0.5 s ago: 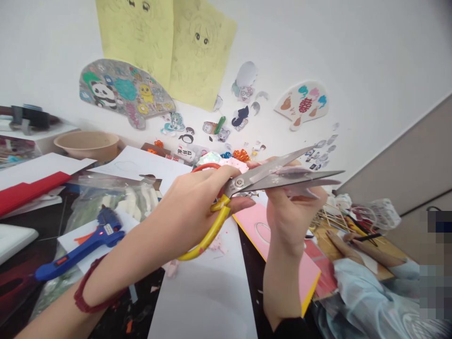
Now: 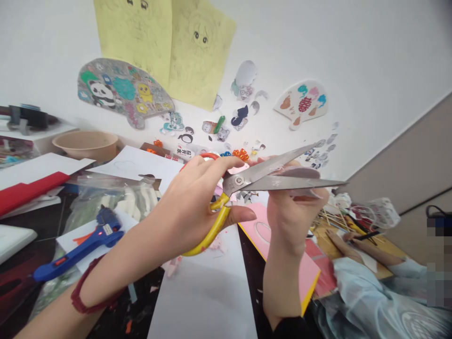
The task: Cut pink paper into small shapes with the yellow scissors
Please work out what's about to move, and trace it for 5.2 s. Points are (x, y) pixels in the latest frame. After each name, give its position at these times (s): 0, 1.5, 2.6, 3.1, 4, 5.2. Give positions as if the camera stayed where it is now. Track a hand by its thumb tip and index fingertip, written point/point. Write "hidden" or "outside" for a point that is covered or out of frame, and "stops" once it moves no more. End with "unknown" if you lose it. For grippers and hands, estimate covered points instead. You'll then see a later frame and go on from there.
yellow and red handled scissors: (239, 181) (239, 184) (227, 170) (205, 160) (198, 210) (217, 175)
pale pink paper piece: (299, 179) (295, 180) (302, 171) (299, 161) (338, 163) (248, 193)
left hand: (252, 209)/(240, 166) (243, 198)/(241, 181) (236, 179)/(229, 175) (198, 163)/(204, 146) (190, 210)/(203, 205) (236, 193)/(227, 173)
right hand: (261, 181)/(274, 174) (263, 180)/(274, 173) (272, 168)/(270, 169) (282, 152)/(283, 157) (311, 154)/(311, 164) (238, 190)/(229, 190)

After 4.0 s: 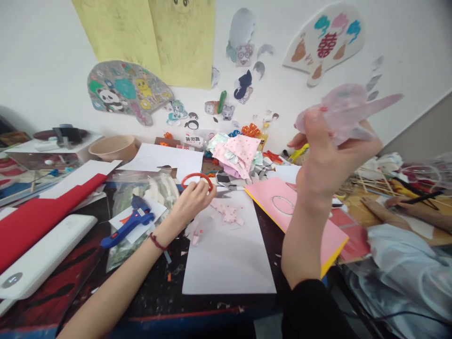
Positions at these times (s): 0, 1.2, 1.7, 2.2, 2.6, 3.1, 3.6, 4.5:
yellow and red handled scissors: (210, 191) (213, 154) (216, 151) (228, 161) (217, 156) (220, 159) (217, 154) (224, 162)
pale pink paper piece: (344, 111) (246, 166) (237, 170) (232, 178) (232, 175) (226, 178) (224, 178) (231, 177)
left hand: (202, 191)/(214, 186) (233, 168)/(223, 150) (227, 168)/(225, 148) (229, 176)/(230, 160) (221, 171)/(221, 155) (221, 174)/(223, 157) (218, 171)/(220, 156) (222, 176)/(226, 161)
right hand: (309, 108)/(312, 121) (235, 165)/(229, 167) (239, 174)/(241, 173) (232, 170)/(233, 168) (243, 172)/(247, 184) (232, 171)/(231, 177) (223, 197)/(226, 194) (229, 184)/(230, 180)

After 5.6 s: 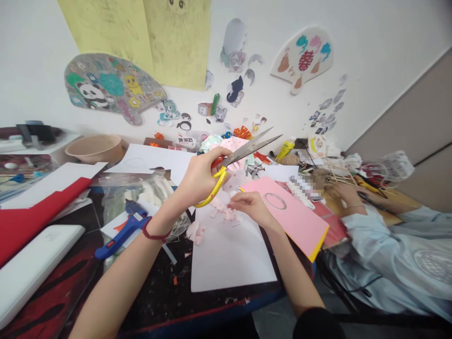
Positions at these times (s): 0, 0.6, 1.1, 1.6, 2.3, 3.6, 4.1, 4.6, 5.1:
yellow and red handled scissors: (228, 161) (232, 162) (226, 156) (203, 136) (205, 126) (233, 145) (235, 147) (237, 151) (238, 152)
pale pink paper piece: (236, 176) (237, 179) (236, 174) (227, 147) (239, 138) (286, 144) (289, 144) (294, 145) (297, 146)
left hand: (229, 176)/(232, 163) (230, 177)/(234, 164) (231, 170)/(231, 156) (229, 147)/(214, 130) (232, 137)/(214, 121) (256, 164)/(238, 134) (259, 162)/(241, 137) (249, 163)/(241, 142) (249, 167)/(241, 144)
right hand: (230, 204)/(230, 204) (227, 202)/(231, 202) (237, 175)/(237, 175) (230, 144)/(231, 147) (231, 136)/(231, 142) (258, 130)/(259, 124) (260, 134)/(265, 122) (261, 137)/(267, 134) (265, 138)/(270, 131)

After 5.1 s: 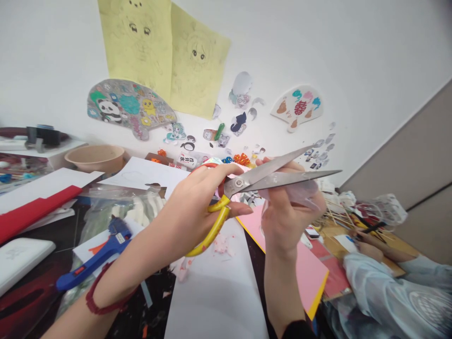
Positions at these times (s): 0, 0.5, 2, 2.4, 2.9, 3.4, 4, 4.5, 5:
yellow and red handled scissors: (239, 185) (238, 186) (236, 182) (239, 186) (240, 187) (240, 188) (231, 181) (224, 175) (237, 185)
pale pink paper piece: (297, 190) (301, 192) (297, 186) (299, 188) (302, 191) (307, 193) (303, 185) (292, 179) (298, 185)
left hand: (248, 202)/(242, 177) (249, 205)/(242, 178) (251, 197)/(239, 174) (251, 200)/(242, 176) (249, 200)/(243, 180) (250, 204)/(242, 182) (246, 200)/(237, 172) (244, 185)/(234, 168) (252, 200)/(243, 174)
right hand: (265, 176)/(271, 172) (266, 178)/(272, 174) (267, 177)/(270, 170) (269, 182)/(275, 177) (268, 182)/(278, 177) (270, 183)/(280, 182) (275, 176)/(277, 177) (268, 171)/(270, 177) (269, 175)/(270, 176)

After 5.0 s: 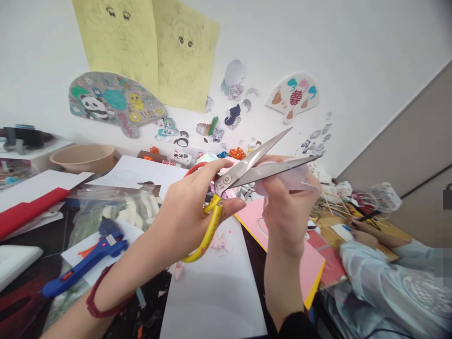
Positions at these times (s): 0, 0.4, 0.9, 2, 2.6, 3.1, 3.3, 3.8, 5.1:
yellow and red handled scissors: (226, 180) (227, 181) (228, 181) (230, 185) (232, 188) (230, 185) (220, 177) (228, 183) (230, 186)
pale pink paper piece: (288, 177) (288, 179) (290, 180) (297, 182) (303, 184) (297, 178) (295, 175) (294, 176) (299, 181)
left hand: (241, 195)/(233, 168) (241, 193)/(231, 168) (241, 193)/(232, 170) (236, 198)/(231, 181) (239, 200)/(230, 189) (243, 206)/(228, 164) (237, 195)/(222, 152) (241, 194)/(233, 169) (238, 198)/(230, 186)
right hand: (258, 167)/(259, 168) (255, 170)/(261, 166) (256, 169)/(260, 165) (260, 173)/(262, 174) (261, 178)/(266, 170) (262, 171)/(265, 172) (264, 166)/(266, 171) (261, 171)/(267, 173) (262, 176)/(268, 175)

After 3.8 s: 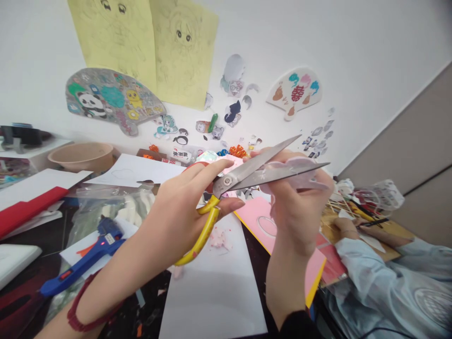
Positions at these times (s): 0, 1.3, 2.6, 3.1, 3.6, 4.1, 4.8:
yellow and red handled scissors: (227, 182) (229, 184) (229, 180) (230, 180) (225, 179) (207, 148) (224, 179)
left hand: (240, 193)/(232, 167) (237, 196)/(229, 184) (240, 200)/(231, 169) (238, 198)/(233, 173) (234, 193)/(229, 181) (244, 201)/(222, 155) (234, 191)/(226, 174)

